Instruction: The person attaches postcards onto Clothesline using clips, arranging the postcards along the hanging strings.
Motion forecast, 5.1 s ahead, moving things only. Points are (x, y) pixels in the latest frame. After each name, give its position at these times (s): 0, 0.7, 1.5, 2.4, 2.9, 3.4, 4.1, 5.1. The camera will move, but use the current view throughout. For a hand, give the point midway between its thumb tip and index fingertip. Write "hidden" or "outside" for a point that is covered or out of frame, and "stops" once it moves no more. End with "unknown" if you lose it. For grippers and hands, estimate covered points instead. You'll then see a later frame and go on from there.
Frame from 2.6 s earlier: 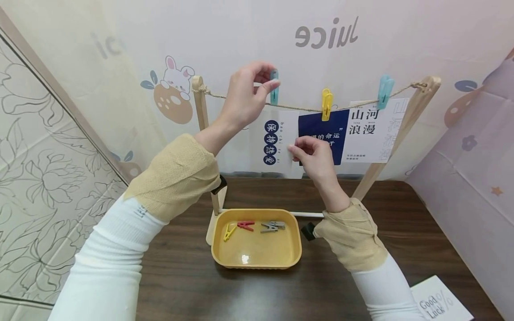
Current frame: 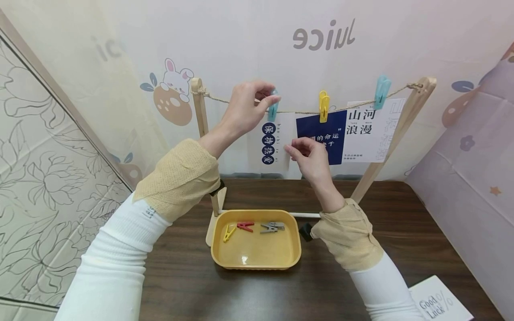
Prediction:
left hand: (286, 93) (281, 88) (266, 109) (260, 166) (258, 189) (252, 206) (242, 220) (242, 228)
right hand: (295, 145) (303, 155) (309, 179) (312, 208) (312, 221) (311, 229) (307, 235) (307, 235)

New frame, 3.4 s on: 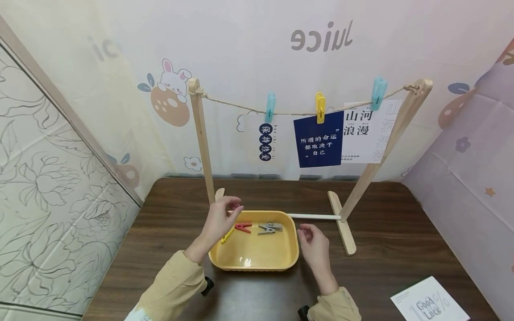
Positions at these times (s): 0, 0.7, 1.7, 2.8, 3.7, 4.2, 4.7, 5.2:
yellow clothespin: (226, 237) hidden hidden hidden (243, 225) stops
left hand: (250, 207) (240, 221) (240, 229) (240, 226) (242, 227) (248, 229) (250, 229) (254, 225)

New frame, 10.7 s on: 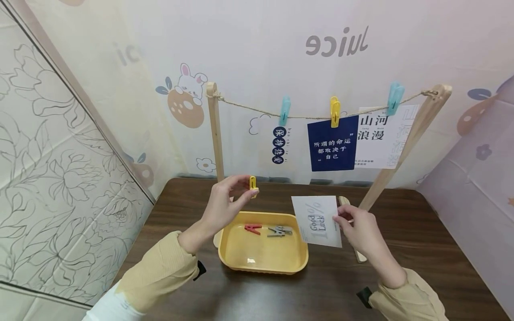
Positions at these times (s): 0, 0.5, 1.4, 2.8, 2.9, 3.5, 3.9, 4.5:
yellow clothespin: (253, 186) (251, 169) (246, 140) (235, 95) (234, 93) (235, 86) (235, 87) (237, 91)
white Good Luck postcard: (317, 221) (292, 209) (263, 181) (242, 148) (241, 147) (240, 139) stops
left hand: (263, 187) (261, 169) (255, 139) (244, 90) (243, 87) (244, 80) stops
right hand: (344, 217) (319, 205) (289, 179) (268, 147) (267, 145) (265, 138) stops

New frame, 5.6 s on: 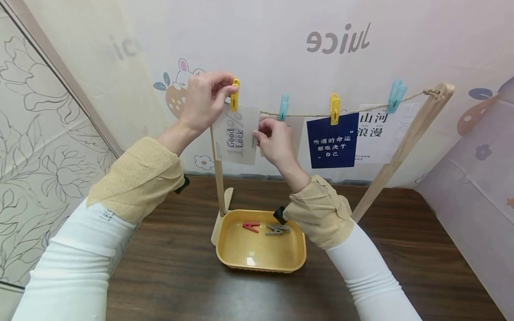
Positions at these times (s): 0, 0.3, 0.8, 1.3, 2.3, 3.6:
yellow clothespin: (234, 95) (235, 97) (235, 100) (236, 109) (237, 105) (239, 106)
left hand: (244, 85) (245, 88) (245, 91) (246, 101) (247, 96) (246, 88)
right hand: (262, 131) (262, 133) (262, 135) (263, 139) (264, 136) (271, 143)

